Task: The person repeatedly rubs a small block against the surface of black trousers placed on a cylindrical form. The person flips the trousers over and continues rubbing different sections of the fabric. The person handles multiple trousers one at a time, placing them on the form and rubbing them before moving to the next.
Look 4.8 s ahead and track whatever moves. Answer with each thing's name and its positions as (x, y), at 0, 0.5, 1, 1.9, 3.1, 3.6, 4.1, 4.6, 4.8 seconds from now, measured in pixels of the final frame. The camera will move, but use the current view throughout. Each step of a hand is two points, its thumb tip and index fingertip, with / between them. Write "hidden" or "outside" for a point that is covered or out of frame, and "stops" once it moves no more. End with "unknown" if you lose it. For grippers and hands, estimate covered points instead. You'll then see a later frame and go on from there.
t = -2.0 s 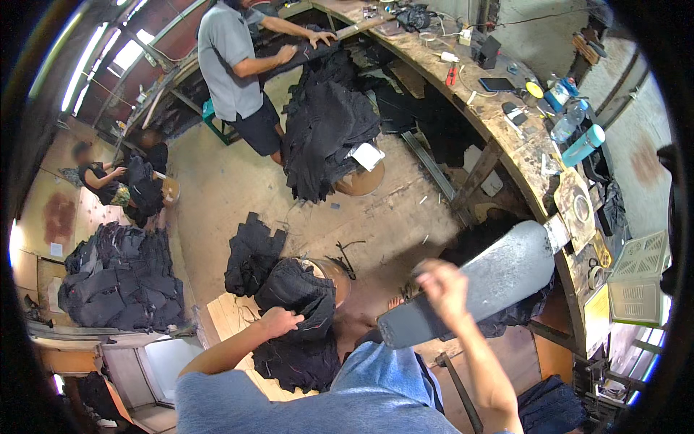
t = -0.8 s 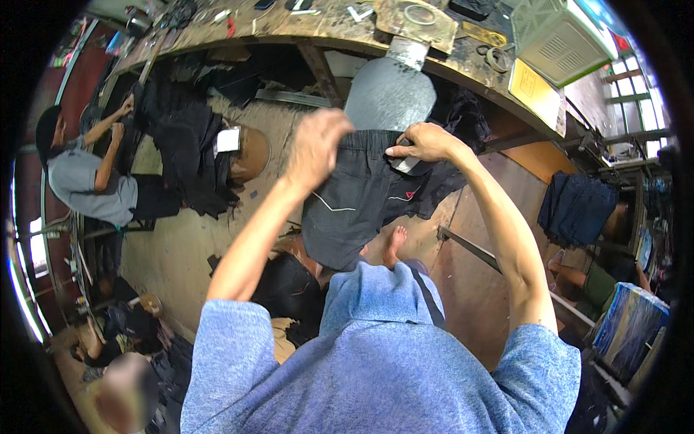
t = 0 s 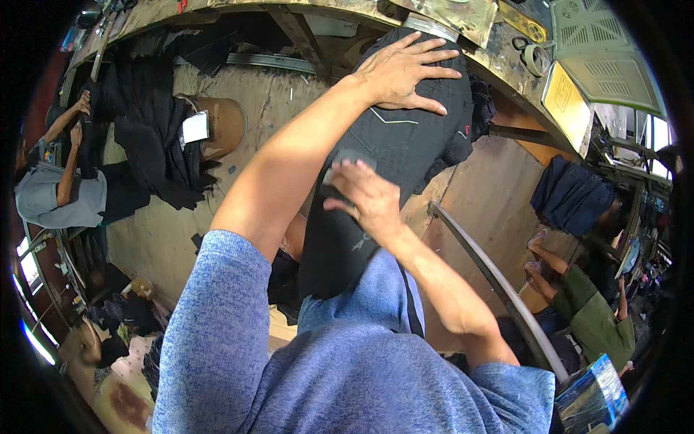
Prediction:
small sanding block: (347, 174) (356, 212) (368, 246) (401, 220) (388, 109) (430, 221) (407, 170) (435, 125) (447, 98)
black trousers: (380, 157) (384, 157) (387, 152) (389, 157) (366, 156) (356, 199) (358, 170) (366, 146) (371, 146)
left hand: (440, 113)/(460, 75) (444, 100)/(459, 66) (444, 100)/(459, 67) (451, 95)/(464, 67) (323, 266)/(297, 258) (320, 286)/(312, 273) (401, 252)/(400, 214) (377, 228)/(370, 198) (408, 179)/(415, 146)
right hand: (328, 209)/(333, 181) (347, 247)/(346, 218) (370, 273)/(363, 243) (397, 246)/(396, 220) (367, 102)/(393, 85) (427, 222)/(435, 204) (397, 148)/(409, 157) (411, 89)/(408, 112) (448, 62)/(428, 80)

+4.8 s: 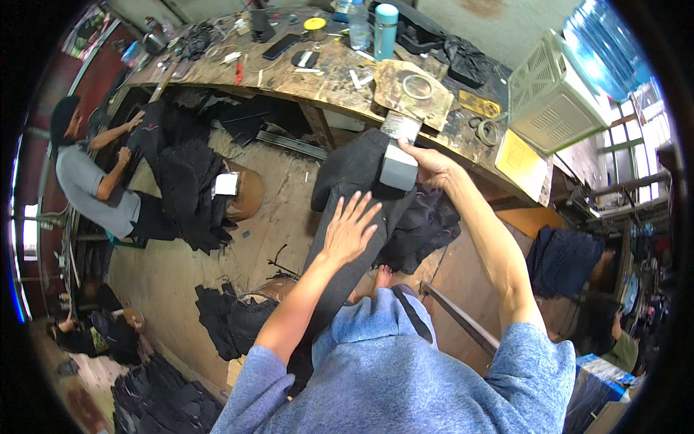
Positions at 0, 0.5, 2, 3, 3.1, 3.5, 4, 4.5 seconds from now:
small sanding block: (398, 168) (338, 244) (432, 164) (449, 153) (451, 154) (450, 159) (445, 166) (424, 157)
black trousers: (352, 212) (361, 227) (350, 215) (356, 225) stops
left hand: (374, 229)/(378, 205) (405, 193)/(399, 168) (424, 198)/(417, 184) (457, 163)/(441, 143) (456, 164)/(440, 144) (454, 171)/(440, 150) (450, 176)/(437, 156) (425, 182)/(414, 151)
right hand: (396, 142)/(387, 157) (338, 256)/(334, 240) (432, 134)/(427, 147) (425, 189)/(422, 194) (427, 196)/(424, 202) (427, 206)/(425, 212) (464, 99)/(469, 98) (418, 154)/(417, 147)

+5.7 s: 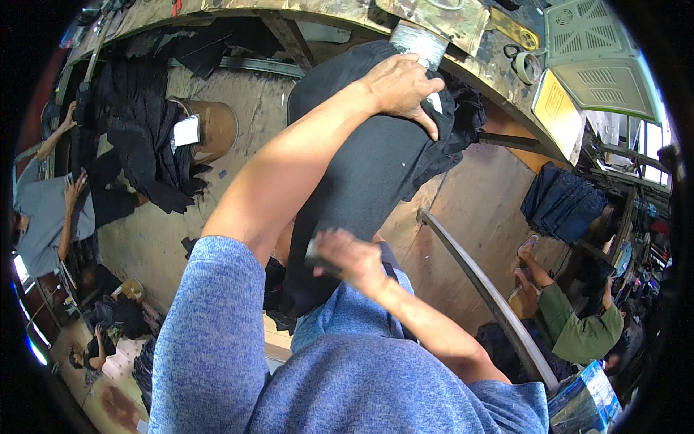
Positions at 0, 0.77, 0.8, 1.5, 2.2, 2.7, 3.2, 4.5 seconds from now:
small sanding block: (322, 253) (375, 166) (366, 181) (311, 273) (349, 196) (365, 262) (419, 215) (326, 172)
black trousers: (363, 168) (346, 180) (344, 185) (370, 169) (318, 189) (299, 246) (336, 203) (363, 173)
left hand: (431, 135)/(422, 88) (427, 131)/(414, 85) (428, 131)/(416, 85) (434, 133)/(426, 84) (296, 306)/(283, 302) (266, 235)/(250, 219) (314, 185)/(292, 177) (402, 113)/(368, 74)
right hand: (320, 269)/(318, 244) (360, 200)/(370, 170) (353, 213)/(363, 185) (308, 285)/(304, 267) (338, 191)/(361, 169) (359, 280)/(361, 260) (408, 227)/(418, 207) (328, 199)/(330, 178)

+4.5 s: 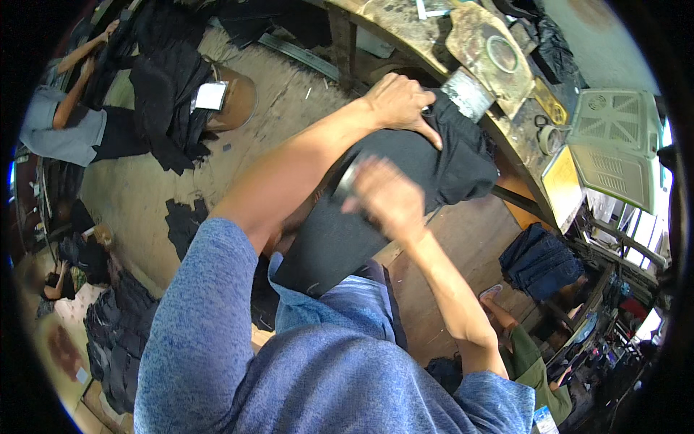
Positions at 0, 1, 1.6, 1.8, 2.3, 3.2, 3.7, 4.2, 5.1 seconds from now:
small sanding block: (354, 182) (400, 155) (364, 222) (324, 301) (317, 279) (388, 276) (451, 235) (338, 266) (331, 196)
black trousers: (374, 190) (367, 196) (373, 188) (376, 192) (376, 190) (325, 247) (374, 196) (382, 185) (390, 180)
left hand: (434, 149)/(413, 103) (432, 142)/(409, 101) (431, 141)/(411, 96) (433, 142)/(412, 97) (434, 143)/(421, 95) (272, 316)/(257, 306) (435, 170)/(470, 151) (444, 168)/(473, 136) (452, 179)/(469, 138)
right hand: (348, 208)/(357, 190) (370, 197)/(378, 168) (353, 235)/(363, 208) (324, 302)/(320, 279) (317, 277)/(319, 262) (380, 286)/(383, 269) (441, 245)/(451, 236) (338, 263)/(346, 237) (324, 216)/(337, 194)

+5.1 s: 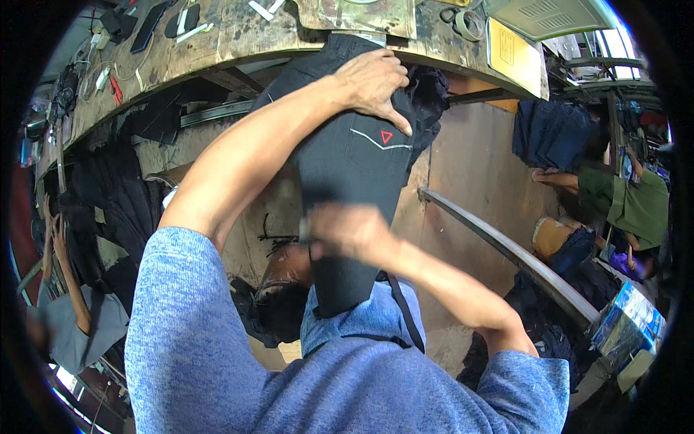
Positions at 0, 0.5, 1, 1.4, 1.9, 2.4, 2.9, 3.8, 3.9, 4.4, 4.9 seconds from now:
small sanding block: (311, 228) (309, 164) (343, 179) (340, 287) (343, 149) (357, 314) hidden hidden hidden hidden (360, 334)
black trousers: (352, 174) (348, 167) (344, 180) (352, 186) (335, 191) (357, 324) (430, 132) hidden hidden hidden hidden
black trousers: hidden hidden hidden hidden hidden hidden (283, 330) (295, 327) (293, 337) (323, 342) (323, 341)
left hand: (404, 134)/(394, 84) (403, 136)/(392, 90) (405, 130)/(393, 85) (406, 122)/(395, 72) (319, 296)/(305, 297) (342, 341)/(339, 344) (320, 308)/(310, 304) (303, 347)/(301, 343) (316, 358)/(317, 355) (326, 325)/(316, 315) (313, 337)/(302, 323)
right hand: (318, 246)/(314, 223) (312, 201)/(311, 175) (335, 225)/(333, 201) (338, 288)/(336, 276) (319, 141)/(339, 122) (345, 319)/(350, 305) (441, 141)/(450, 130) (353, 354)/(352, 341) (351, 365)/(345, 353) (373, 331)/(368, 316) (363, 347)/(359, 330)

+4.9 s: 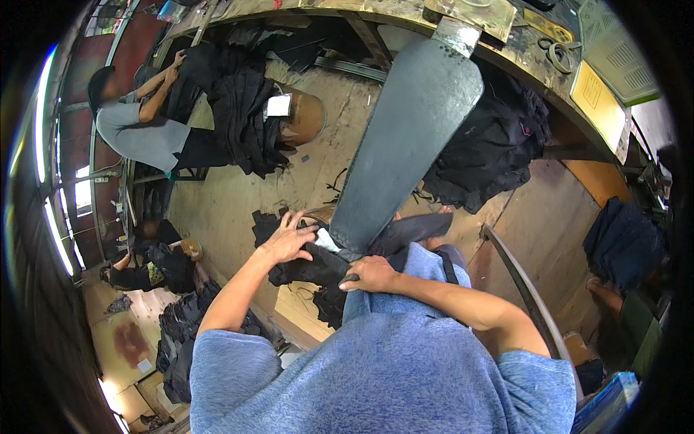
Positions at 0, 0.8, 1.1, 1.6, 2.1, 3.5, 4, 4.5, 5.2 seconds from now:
small sanding block: (350, 279) (420, 149) (372, 141) (394, 150) (399, 168) (399, 163) (414, 99) (447, 198) (455, 89)
black trousers: (317, 264) (409, 138) (413, 126) (408, 139) (410, 141) (412, 138) (402, 151) (391, 179) (399, 125)
left hand: (312, 258)/(311, 240) (449, 110)/(468, 83) (453, 95)/(471, 67) (460, 89)/(476, 63) (460, 86)/(477, 61) (461, 84)/(476, 64) (347, 218)/(336, 213) (340, 249)/(327, 228) (440, 196)/(435, 151)
right hand: (344, 290)/(353, 277) (424, 161)/(431, 143) (364, 171)/(366, 148) (381, 180)/(386, 154) (393, 193)/(396, 167) (391, 179)/(393, 159) (392, 82)/(428, 83) (440, 189)/(452, 181) (436, 64)/(457, 85)

